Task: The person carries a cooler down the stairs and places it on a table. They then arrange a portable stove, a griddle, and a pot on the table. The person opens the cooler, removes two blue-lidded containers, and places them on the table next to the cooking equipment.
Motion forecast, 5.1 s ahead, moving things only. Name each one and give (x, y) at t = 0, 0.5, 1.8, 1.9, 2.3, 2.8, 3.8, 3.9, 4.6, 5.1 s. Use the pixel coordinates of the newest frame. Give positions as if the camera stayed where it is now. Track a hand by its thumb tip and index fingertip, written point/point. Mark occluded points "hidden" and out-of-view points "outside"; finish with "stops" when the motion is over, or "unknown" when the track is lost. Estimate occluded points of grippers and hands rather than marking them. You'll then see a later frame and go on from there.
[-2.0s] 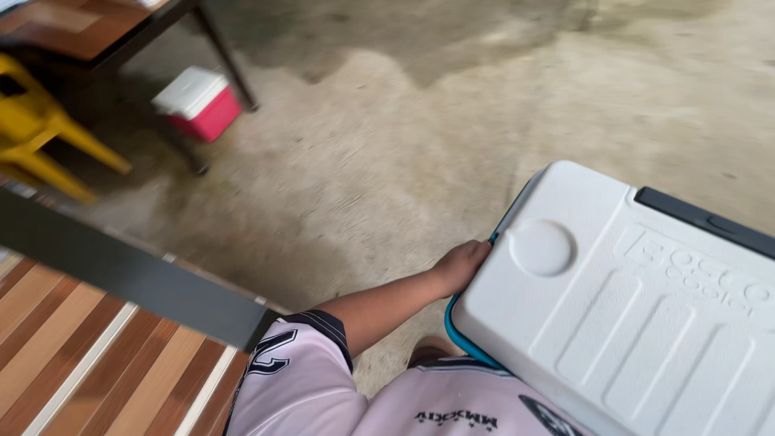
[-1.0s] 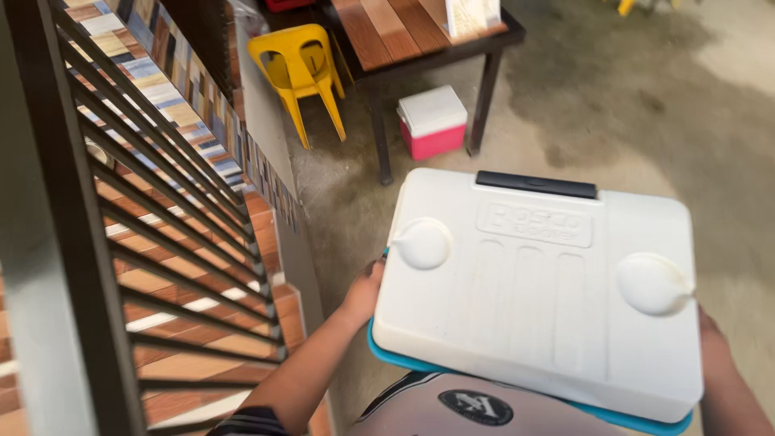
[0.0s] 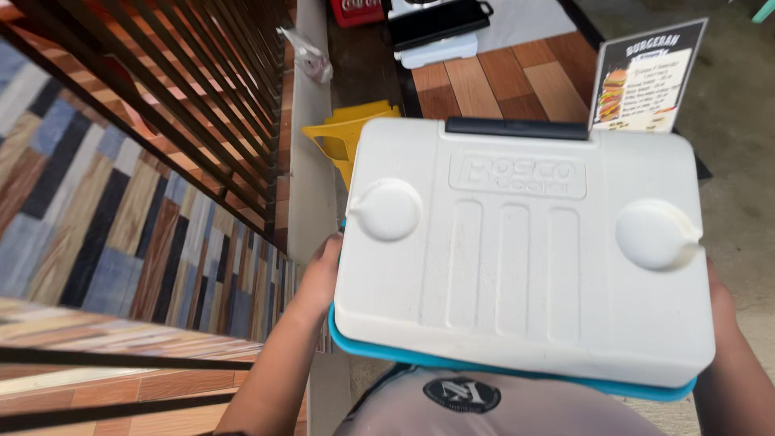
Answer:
white and teal cooler: (518, 254) (512, 193) (450, 58) (452, 59) (477, 52) (474, 42) (474, 36) (475, 38) (483, 46) (485, 37)
left hand: (343, 236)/(358, 240) (369, 168)/(384, 177) (386, 114)/(386, 88) (390, 107)/(389, 88) (403, 66)/(406, 58) (408, 57)/(412, 48) (406, 41)/(413, 32) (406, 41)/(414, 32) (405, 29)/(416, 21) (403, 23)/(415, 16)
right hand: (689, 253)/(668, 239) (663, 207)/(647, 204) (484, 150)/(508, 118) (463, 136)/(480, 107) (443, 126)/(461, 104) (444, 109)/(464, 96) (434, 100)/(456, 82) (432, 100)/(454, 82) (425, 108)/(455, 83) (427, 105)/(457, 81)

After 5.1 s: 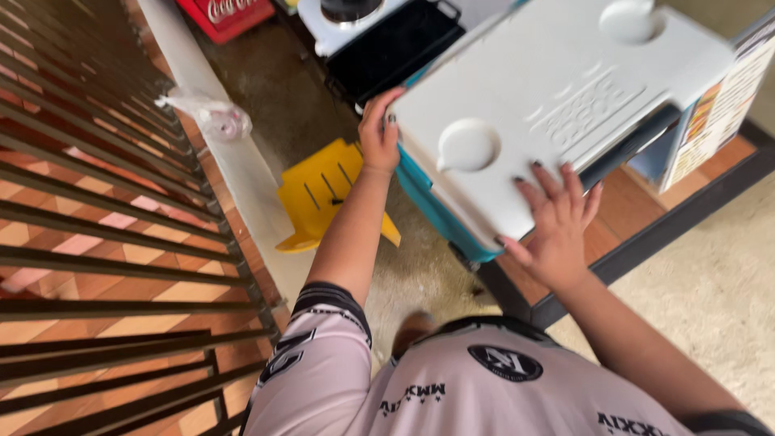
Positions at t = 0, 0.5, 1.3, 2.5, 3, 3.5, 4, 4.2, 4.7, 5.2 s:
white and teal cooler: (551, 115) (548, 119) (551, 109) (601, 21) outside (560, 24) (549, 11) stops
white portable stove: (369, 36) (369, 36) (369, 36) (369, 36) (369, 36) (369, 36) (375, 53) (377, 53) (378, 53) (383, 68)
black rectangular griddle: (394, 51) (394, 51) (394, 51) (394, 51) (394, 51) (394, 51) (397, 56) (397, 57) (396, 58) (403, 74)
red pot with black handles: (349, 7) (349, 7) (349, 7) (349, 7) (349, 7) (349, 7) outside outside outside (364, 2)
left hand: (397, 112)/(402, 87) (398, 132)/(397, 94) (405, 148)/(417, 116) (521, 62)/(500, 27) (526, 43)/(501, 4) (495, 131)/(491, 84) (338, 205)/(335, 190) (319, 207)/(316, 193) (321, 201)/(320, 187) (335, 182)/(334, 169)
right hand: (496, 235)/(521, 184) (543, 240)/(549, 205) (571, 240)/(637, 201) (661, 46)/(669, 29) outside outside (430, 93)/(419, 99) (424, 87)/(423, 89) (425, 89)/(424, 92) (436, 113)/(434, 114)

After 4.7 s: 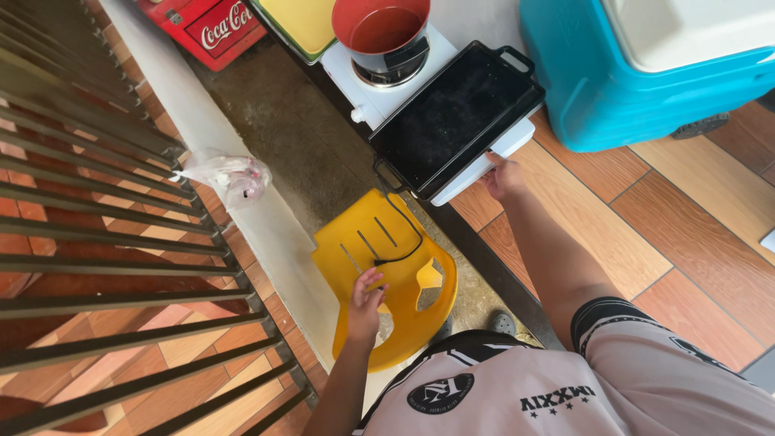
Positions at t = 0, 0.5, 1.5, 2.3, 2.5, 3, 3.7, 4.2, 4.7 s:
white and teal cooler: (648, 61) (648, 61) (648, 61) outside (637, 10) (591, 75) stops
white portable stove: (426, 107) (434, 126) (438, 132) (438, 141) (437, 149) (441, 136) (469, 164) (518, 197) (541, 206)
black rectangular griddle: (457, 121) (468, 142) (471, 158) (466, 167) (468, 167) (471, 164) (503, 194) (568, 230) (596, 240)
red pot with black handles: (383, 29) (393, 34) (400, 41) (398, 50) (399, 51) (404, 46) (428, 73) (477, 108) (500, 119)
left hand: (378, 289)/(374, 270) (392, 266)/(386, 247) (393, 209)/(387, 200) (371, 220)/(395, 213) (367, 215)/(391, 211) (359, 167)/(386, 168) (398, 183)/(422, 194) (460, 228)/(462, 239) (485, 239)/(499, 244)
right hand: (486, 145)/(480, 143) (502, 173)/(495, 170) (587, 151)/(657, 134) outside outside (522, 190)/(508, 189) (555, 217)/(543, 215) (628, 244)/(609, 236) (655, 251)/(637, 243)

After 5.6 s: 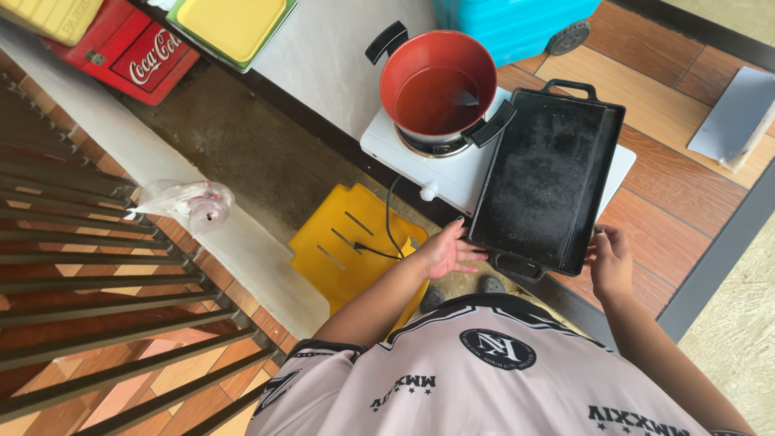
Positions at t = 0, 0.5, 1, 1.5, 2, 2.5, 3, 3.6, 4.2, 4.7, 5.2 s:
white and teal cooler: (515, 24) (515, 24) (515, 24) (515, 24) (515, 24) (515, 24) (515, 24) (515, 24) (515, 24) (435, 54) (508, 46)
black rectangular griddle: (546, 180) (549, 181) (549, 181) (566, 193) stops
left hand: (461, 217)/(474, 227) (474, 217)/(471, 224) (464, 208)/(464, 213) (427, 248)/(431, 236) (497, 276)/(507, 245) outside outside outside outside outside/(552, 14) outside
right hand: (597, 228)/(594, 224) (591, 235)/(593, 227) (573, 243)/(580, 236) (580, 233)/(605, 202) (617, 272)/(656, 239) outside outside outside outside outside outside

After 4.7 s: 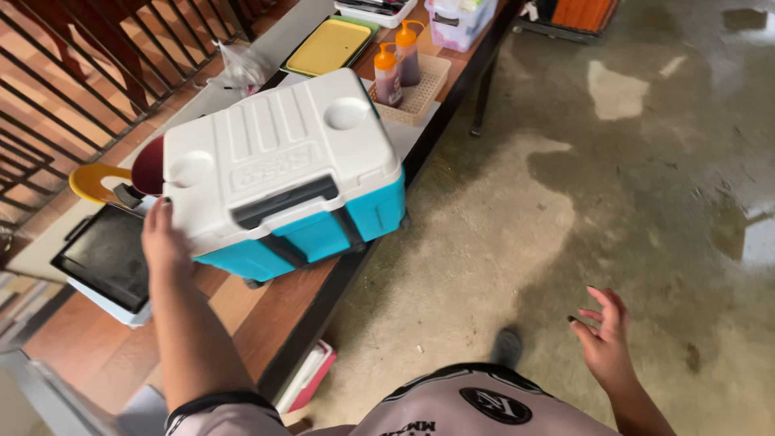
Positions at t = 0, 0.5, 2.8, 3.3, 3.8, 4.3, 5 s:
white and teal cooler: (285, 176) (271, 216) (290, 104) (285, 99) (280, 94) stops
white portable stove: (121, 272) (121, 272) (121, 272) (121, 272) (189, 241) (190, 236) (183, 234)
black rectangular griddle: (107, 258) (107, 258) (107, 258) (107, 258) (120, 255) stops
red pot with black handles: (148, 167) (148, 167) (148, 167) (148, 167) (175, 175) (178, 173) (187, 179)
left hand: (171, 195)/(156, 184) (184, 279)/(167, 260) (309, 127)/(257, 122) (306, 147)/(257, 151) (212, 241)/(209, 251) (208, 246)/(210, 252) (209, 254)/(212, 264)
right hand: (574, 320)/(590, 287) (407, 199)/(397, 146) unknown

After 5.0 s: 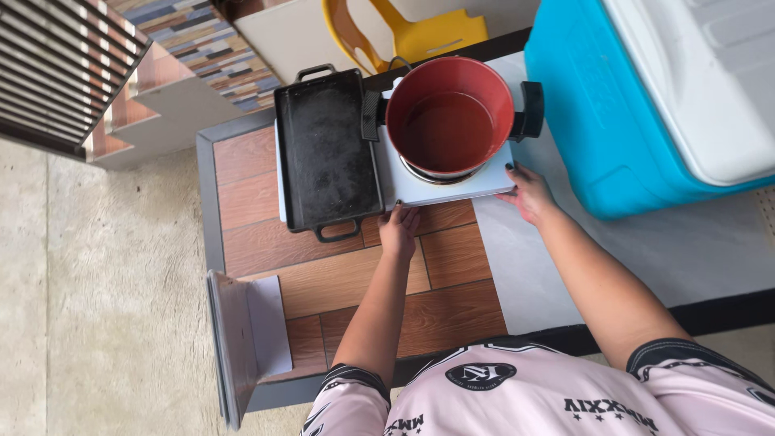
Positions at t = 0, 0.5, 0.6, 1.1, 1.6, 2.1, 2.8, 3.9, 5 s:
white portable stove: (394, 160) (416, 171) (416, 171) (416, 171) (416, 171) hidden hidden hidden hidden
beige basket with sauce bottles: (768, 224) (768, 224) (768, 224) (768, 224) outside outside stops
left hand: (399, 193)/(393, 193) (453, 235)/(461, 227) (500, 258)/(509, 249) outside/(733, 207) (767, 197)/(749, 208) outside outside outside outside
right hand: (503, 158)/(496, 152) (533, 244)/(528, 224) (574, 288)/(564, 269) outside outside outside outside outside outside

